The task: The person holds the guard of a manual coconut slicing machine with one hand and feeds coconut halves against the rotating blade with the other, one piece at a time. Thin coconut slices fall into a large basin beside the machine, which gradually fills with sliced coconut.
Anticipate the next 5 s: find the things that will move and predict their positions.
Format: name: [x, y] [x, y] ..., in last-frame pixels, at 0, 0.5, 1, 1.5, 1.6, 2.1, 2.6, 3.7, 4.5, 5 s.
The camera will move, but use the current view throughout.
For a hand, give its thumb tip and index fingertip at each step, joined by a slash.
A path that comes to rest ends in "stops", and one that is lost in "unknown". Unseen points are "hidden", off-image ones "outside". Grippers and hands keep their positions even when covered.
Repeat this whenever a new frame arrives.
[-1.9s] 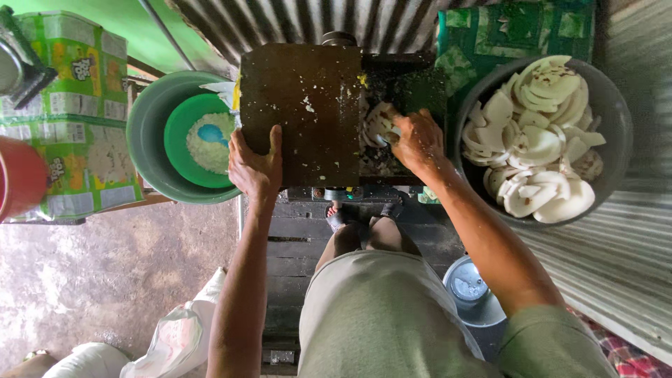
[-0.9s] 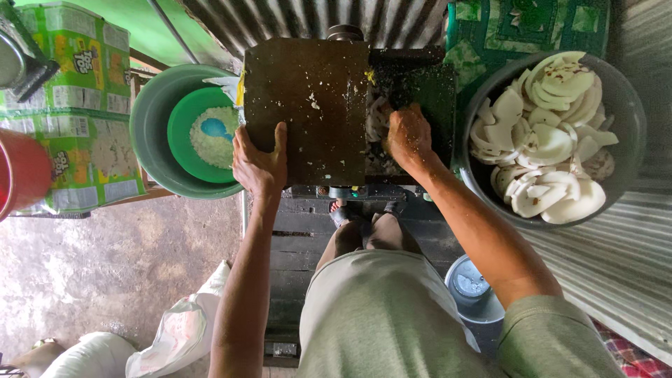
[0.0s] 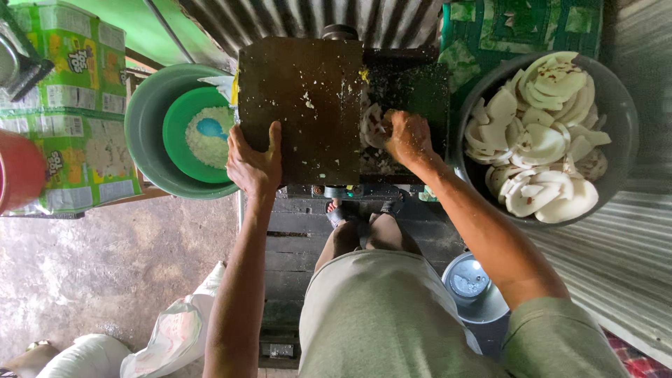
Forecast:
handful of white coconut pieces: [374, 125] [372, 124] [369, 124] [395, 109] [393, 104] [380, 99] [376, 97] [378, 119] [372, 118] [370, 123]
right hand: [386, 130]/[390, 120] [385, 128]/[386, 121] [384, 128]/[383, 121] [411, 108]/[405, 97] [412, 99]/[403, 87] [391, 94]/[382, 86] [394, 93]/[383, 86] [393, 117]/[384, 108] [381, 117]/[378, 115] [388, 114]/[389, 120]

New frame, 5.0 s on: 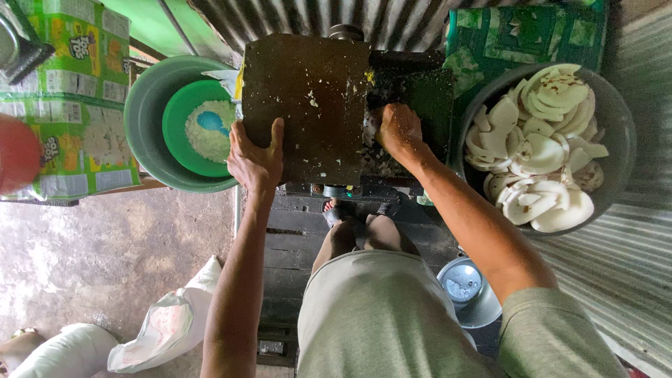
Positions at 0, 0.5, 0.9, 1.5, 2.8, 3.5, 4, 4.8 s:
right hand: [390, 118]/[390, 124] [376, 124]/[381, 120] [396, 131]/[384, 123] [392, 127]/[380, 121] [384, 123]/[376, 115] [390, 109]/[388, 107] [387, 104]/[388, 112] [508, 104]/[512, 87]

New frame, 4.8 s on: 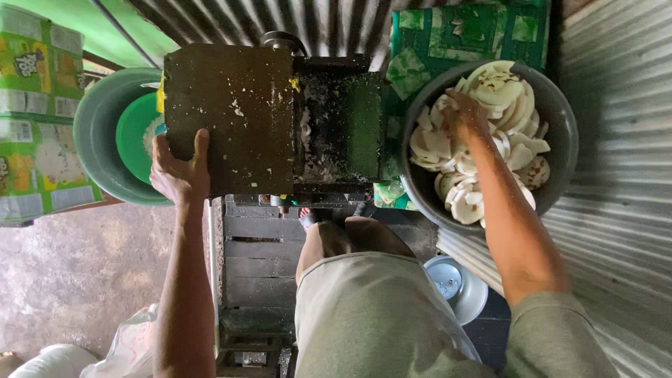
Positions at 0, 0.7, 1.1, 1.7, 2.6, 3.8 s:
stack of white coconut pieces with brown specks: [442, 116] [423, 109] [326, 114] [322, 107] [317, 108] [315, 115]
left hand: [205, 131]/[174, 139] [203, 129]/[172, 139] [194, 132]/[158, 136] stops
right hand: [440, 103]/[443, 87] [448, 119]/[450, 82] [337, 126]/[334, 95] [335, 125]/[331, 107] [331, 123]/[330, 116] [324, 128]/[330, 124]

